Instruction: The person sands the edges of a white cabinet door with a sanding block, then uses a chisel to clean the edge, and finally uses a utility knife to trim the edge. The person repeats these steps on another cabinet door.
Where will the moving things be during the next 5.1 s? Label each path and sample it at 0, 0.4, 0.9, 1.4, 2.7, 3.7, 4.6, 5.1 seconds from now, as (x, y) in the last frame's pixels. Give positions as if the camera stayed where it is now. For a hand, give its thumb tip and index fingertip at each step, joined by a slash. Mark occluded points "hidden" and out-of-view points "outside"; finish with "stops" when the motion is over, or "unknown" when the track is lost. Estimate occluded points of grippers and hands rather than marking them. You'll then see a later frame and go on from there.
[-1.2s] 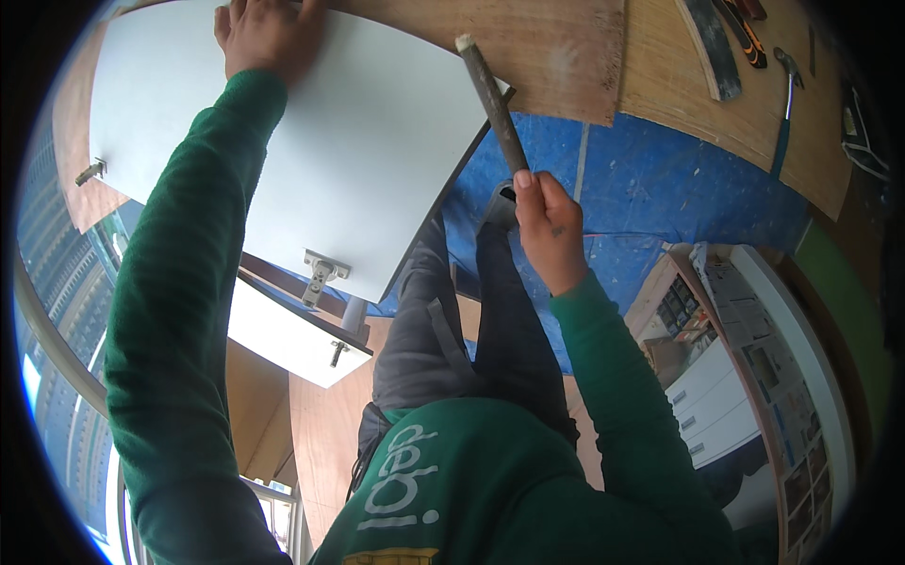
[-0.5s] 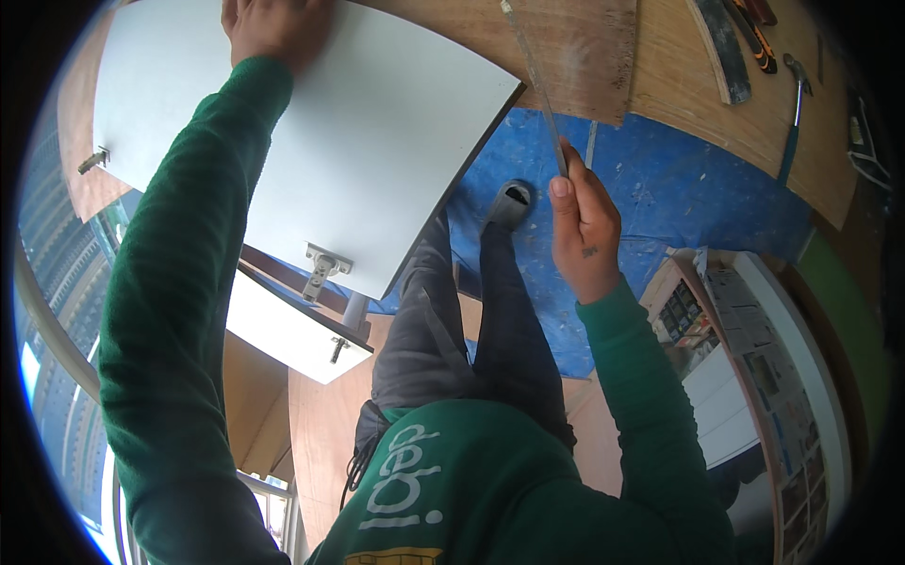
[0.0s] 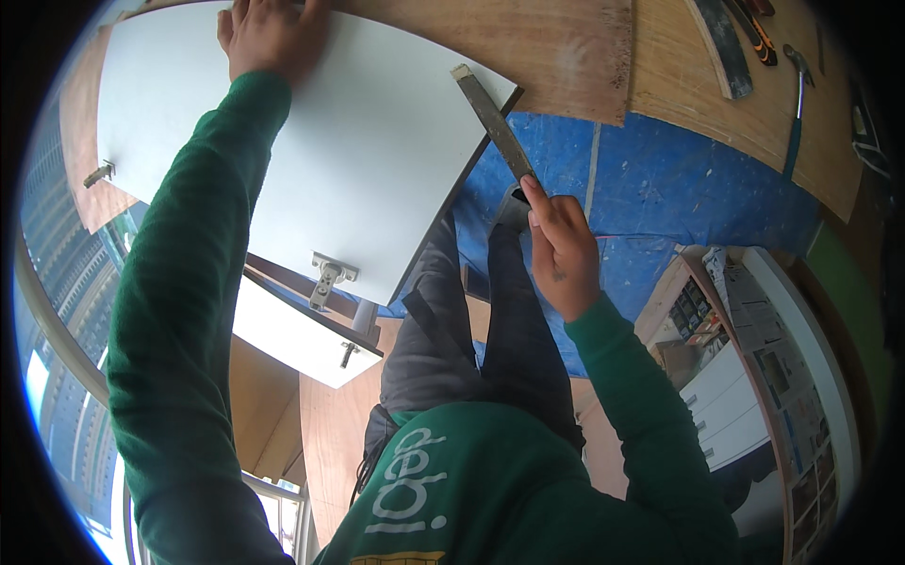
flat metal file with black handle: (513, 153) (512, 149) (521, 142) (525, 97) (522, 115) (551, 86) (552, 124) (526, 100)
right hand: (535, 219)/(527, 174) (538, 212)/(525, 170) (539, 211)/(532, 172) (542, 166)/(535, 119) (545, 182)/(533, 139) (521, 92)/(517, 77) (560, 154)/(539, 165) (542, 135)/(552, 158)

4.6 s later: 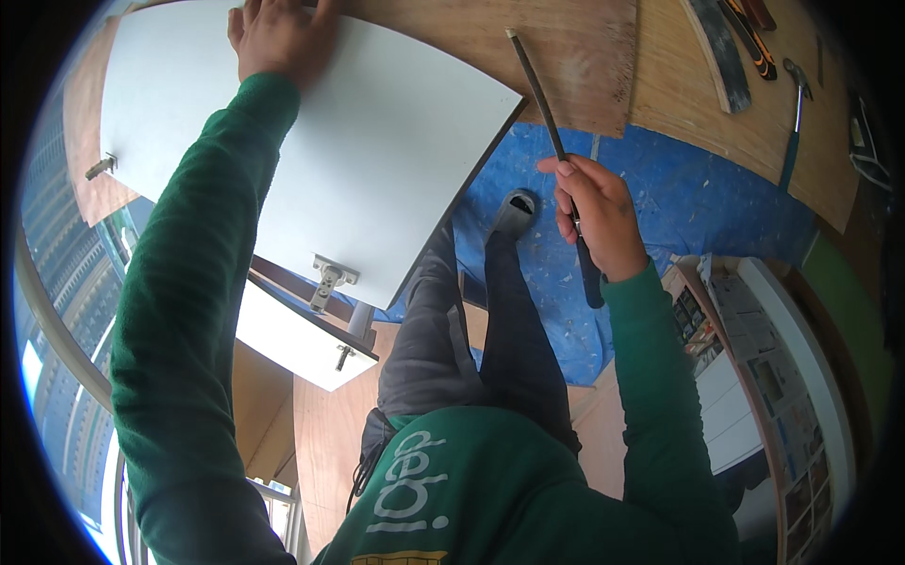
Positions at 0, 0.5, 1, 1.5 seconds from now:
flat metal file with black handle: (554, 134) (530, 110) (552, 126) (462, 239)
right hand: (561, 164)/(540, 174) (545, 145)/(553, 168) (553, 170)/(553, 185) (487, 253)/(506, 261)

